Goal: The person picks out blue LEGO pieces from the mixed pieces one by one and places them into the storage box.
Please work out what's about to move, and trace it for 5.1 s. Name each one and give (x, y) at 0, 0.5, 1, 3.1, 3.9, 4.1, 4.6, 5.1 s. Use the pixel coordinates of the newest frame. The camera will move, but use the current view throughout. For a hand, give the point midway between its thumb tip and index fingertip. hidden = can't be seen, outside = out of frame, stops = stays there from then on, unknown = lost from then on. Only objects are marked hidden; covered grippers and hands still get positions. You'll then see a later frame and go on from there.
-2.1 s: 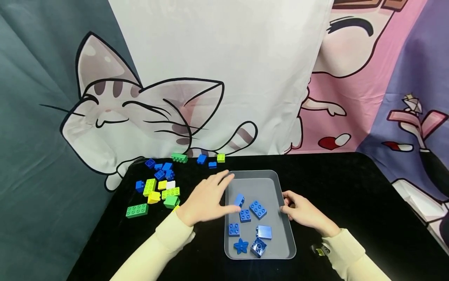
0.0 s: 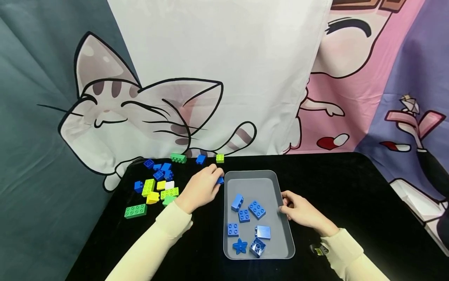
small narrow blue brick: (220, 180) (232, 198) (236, 211) (234, 216) stops
blue square brick: (201, 159) (201, 159) (201, 159) hidden (203, 161) (205, 163) (216, 169) (235, 188)
left hand: (220, 181) (232, 198) (241, 211) (207, 162) (203, 161) (204, 164) (216, 168) (237, 188)

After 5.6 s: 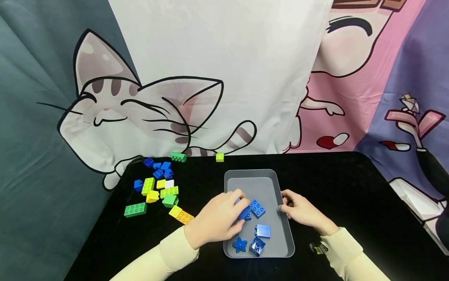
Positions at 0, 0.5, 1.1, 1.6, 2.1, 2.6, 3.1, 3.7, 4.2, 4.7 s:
blue square brick: (244, 212) (244, 233) stops
blue square brick: (168, 173) (168, 173) (168, 173) (169, 173) (169, 173) (169, 173) (186, 177) (219, 190) (239, 206) (248, 213)
left hand: (248, 213) (245, 217) (214, 187) (190, 173) (173, 171) (171, 176) (190, 177) (223, 192) (242, 207) (253, 214)

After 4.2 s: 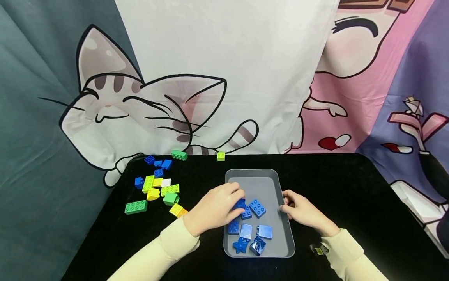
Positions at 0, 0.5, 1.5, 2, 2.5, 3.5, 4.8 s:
blue square brick: (240, 205) (250, 213) (257, 222) stops
blue brick: (139, 183) (139, 183) (139, 183) (139, 183) (141, 182) (145, 182) (226, 206)
left hand: (244, 206) (254, 214) (221, 195) (176, 186) (150, 178) (146, 182) (228, 207)

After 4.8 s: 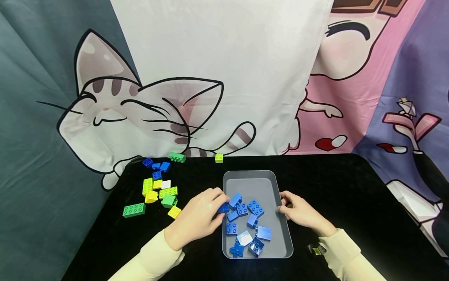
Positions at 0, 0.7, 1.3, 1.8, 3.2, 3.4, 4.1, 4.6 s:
blue brick: (224, 208) (238, 217) (240, 222) stops
blue square brick: (165, 166) (165, 166) (165, 166) (165, 166) hidden hidden (169, 167) (182, 169)
left hand: (226, 208) (242, 218) (241, 218) (224, 203) (171, 166) (168, 166) (167, 166) (182, 168)

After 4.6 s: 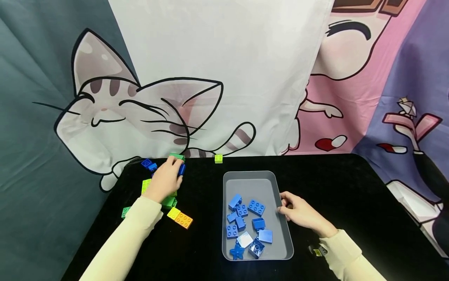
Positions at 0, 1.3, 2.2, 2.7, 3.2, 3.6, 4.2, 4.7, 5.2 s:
blue square brick: (181, 169) (246, 208) (255, 226) stops
small blue brick: (156, 177) (156, 177) (156, 177) (156, 177) (157, 176) (158, 176) (160, 174) (179, 174) (207, 183)
left hand: (181, 169) (250, 209) (223, 195) (191, 176) (165, 174) (158, 175) (161, 173) (180, 173) (208, 181)

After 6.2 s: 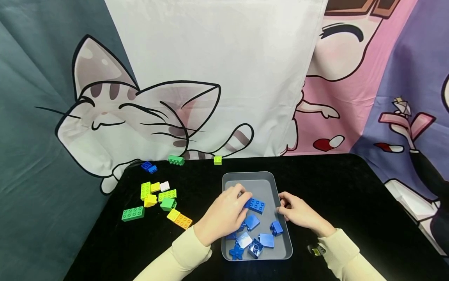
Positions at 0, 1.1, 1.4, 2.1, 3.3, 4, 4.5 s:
small blue brick: (247, 205) (249, 215) stops
dark blue brick: (146, 165) (146, 165) (146, 165) hidden (154, 165) (195, 172) (223, 189)
left hand: (251, 203) (212, 192) (193, 181) (161, 165) (153, 168) (196, 172) (224, 187)

